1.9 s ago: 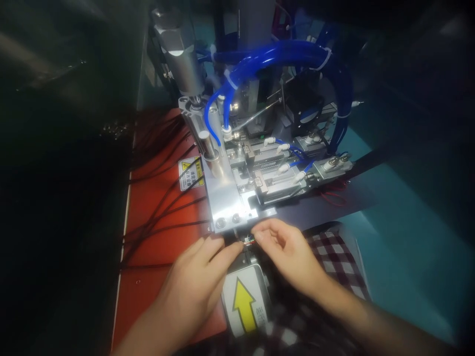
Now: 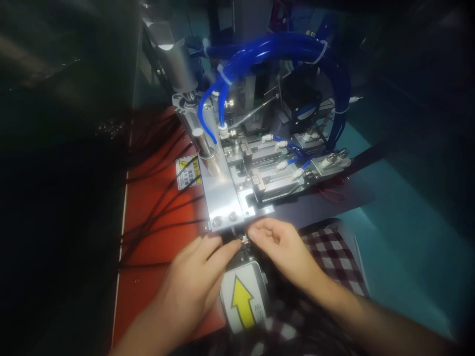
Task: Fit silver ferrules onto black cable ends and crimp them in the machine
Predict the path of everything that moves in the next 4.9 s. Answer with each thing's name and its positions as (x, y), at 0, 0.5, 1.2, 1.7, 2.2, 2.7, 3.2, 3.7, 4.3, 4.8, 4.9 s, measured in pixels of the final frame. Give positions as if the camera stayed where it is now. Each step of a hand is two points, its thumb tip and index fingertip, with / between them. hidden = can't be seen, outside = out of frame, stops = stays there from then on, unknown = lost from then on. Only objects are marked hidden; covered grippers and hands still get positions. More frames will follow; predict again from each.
black cable with metal connector end: (157, 265) (156, 266) (159, 263) (160, 265) (149, 266) (142, 281) (135, 289) (136, 290) (130, 295) stops
left hand: (221, 256)/(239, 245) (223, 258)/(240, 246) (219, 260)/(239, 245) (216, 261)/(240, 242) (215, 258)/(232, 248) (203, 265)/(222, 252) (198, 269)/(216, 256) (198, 268)/(218, 255) (193, 270)/(217, 257) (196, 269)/(217, 255) (197, 269)/(217, 255)
right hand: (248, 230)/(249, 238) (250, 233)/(250, 243) (254, 226)/(256, 243) (251, 233)/(253, 243) (249, 233)/(254, 243) (249, 232)/(254, 246) (249, 230)/(256, 246) (248, 232)/(260, 251) stops

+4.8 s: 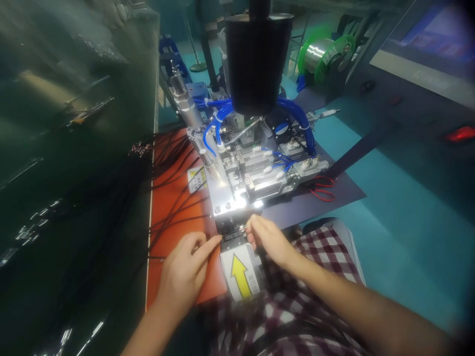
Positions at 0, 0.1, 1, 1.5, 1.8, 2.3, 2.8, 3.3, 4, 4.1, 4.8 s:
black cable with metal connector end: (162, 258) (161, 259) (169, 255) (175, 251) (173, 251) (170, 252) (168, 252) (167, 254) (168, 253) (166, 254) (188, 252)
left hand: (205, 249)/(220, 240) (205, 249)/(220, 240) (204, 251)/(219, 239) (205, 250)/(220, 237) (205, 250)/(221, 237) (204, 251)/(218, 238) (204, 251)/(220, 237) (204, 250)/(219, 238) (204, 251)/(219, 237) (204, 251)/(219, 237) (176, 260)/(184, 257)
right hand: (248, 216)/(251, 235) (245, 219)/(252, 235) (252, 220)/(252, 233) (246, 224)/(250, 231) (246, 222)/(251, 230) (252, 222)/(250, 230) (246, 219)/(249, 232) (249, 222)/(254, 232) (245, 219)/(249, 232) (243, 219)/(249, 231) (272, 224)/(274, 239)

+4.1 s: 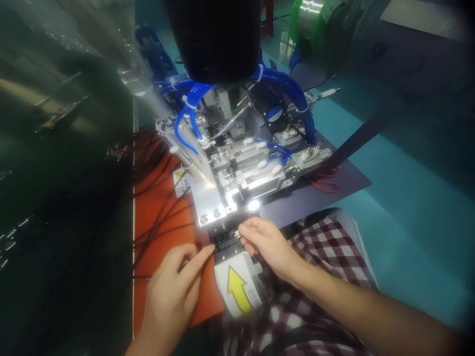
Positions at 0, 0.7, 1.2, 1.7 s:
black cable with metal connector end: (145, 277) (176, 268) (181, 264) (178, 263)
left hand: (195, 263)/(212, 246) (160, 281)/(172, 274) (154, 286)/(175, 267) (155, 284)/(174, 268)
right hand: (238, 224)/(245, 238) (271, 228)/(274, 244) (276, 250)/(267, 247) (257, 252)/(236, 240)

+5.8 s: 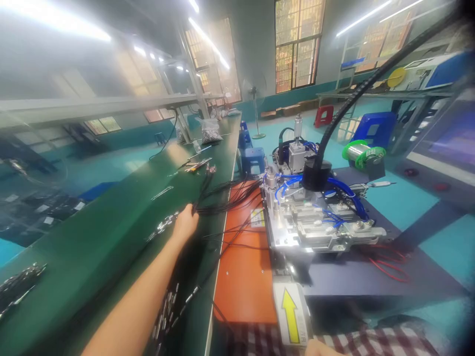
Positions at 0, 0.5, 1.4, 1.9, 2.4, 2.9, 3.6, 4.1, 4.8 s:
black cable with stripped wire end: hidden (320, 331) (256, 321) (259, 328) (254, 326) (253, 327) (252, 334) stops
left hand: (201, 214)/(197, 209) (227, 233)/(225, 227) (320, 348)/outside outside (317, 345)/(314, 352) (317, 344)/(314, 347) (314, 342)/(313, 355) (315, 340)/(315, 348) (320, 349)/(318, 355)

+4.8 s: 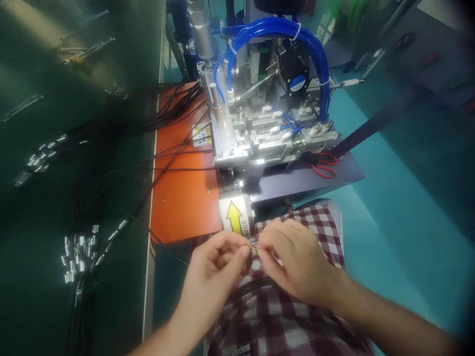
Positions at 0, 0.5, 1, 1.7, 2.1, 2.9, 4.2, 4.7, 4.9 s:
black cable with stripped wire end: (180, 260) (182, 261) (183, 262) (183, 263) (183, 263) (187, 262) (170, 239) (164, 199) (164, 198)
left hand: (253, 248)/(251, 251) (253, 249)/(251, 255) (255, 251)/(252, 259) (255, 250)/(254, 258) (257, 254)/(255, 261) (267, 270)/(264, 273) (241, 222)/(238, 234) (235, 186)/(232, 196) (234, 186)/(230, 195)
right hand: (261, 247)/(265, 258) (261, 248)/(264, 257) (258, 243)/(261, 254) (257, 248)/(258, 252) (258, 253)/(259, 257) (264, 262)/(269, 268) (244, 216)/(245, 225) (239, 182)/(239, 189) (235, 186)/(235, 190)

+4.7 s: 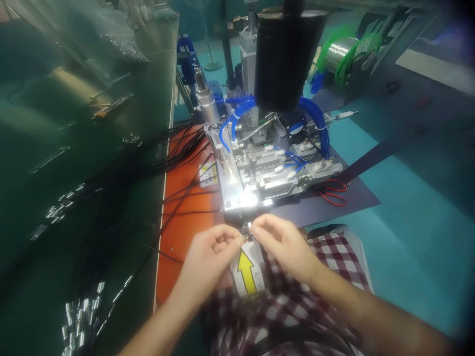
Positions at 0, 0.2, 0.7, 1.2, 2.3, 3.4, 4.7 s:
black cable with stripped wire end: (175, 260) (175, 258) (175, 265) (179, 258) (181, 251) (186, 235) (187, 229)
left hand: (247, 237)/(243, 246) (246, 237)/(242, 245) (243, 235)/(237, 251) (249, 233)/(244, 245) (250, 228)/(246, 237) (233, 235)/(246, 226) (232, 234)/(246, 226)
right hand: (250, 231)/(251, 238) (246, 235)/(246, 239) (245, 234)/(251, 245) (247, 230)/(249, 238) (249, 227)/(254, 239) (253, 219)/(260, 229) (253, 219)/(258, 229)

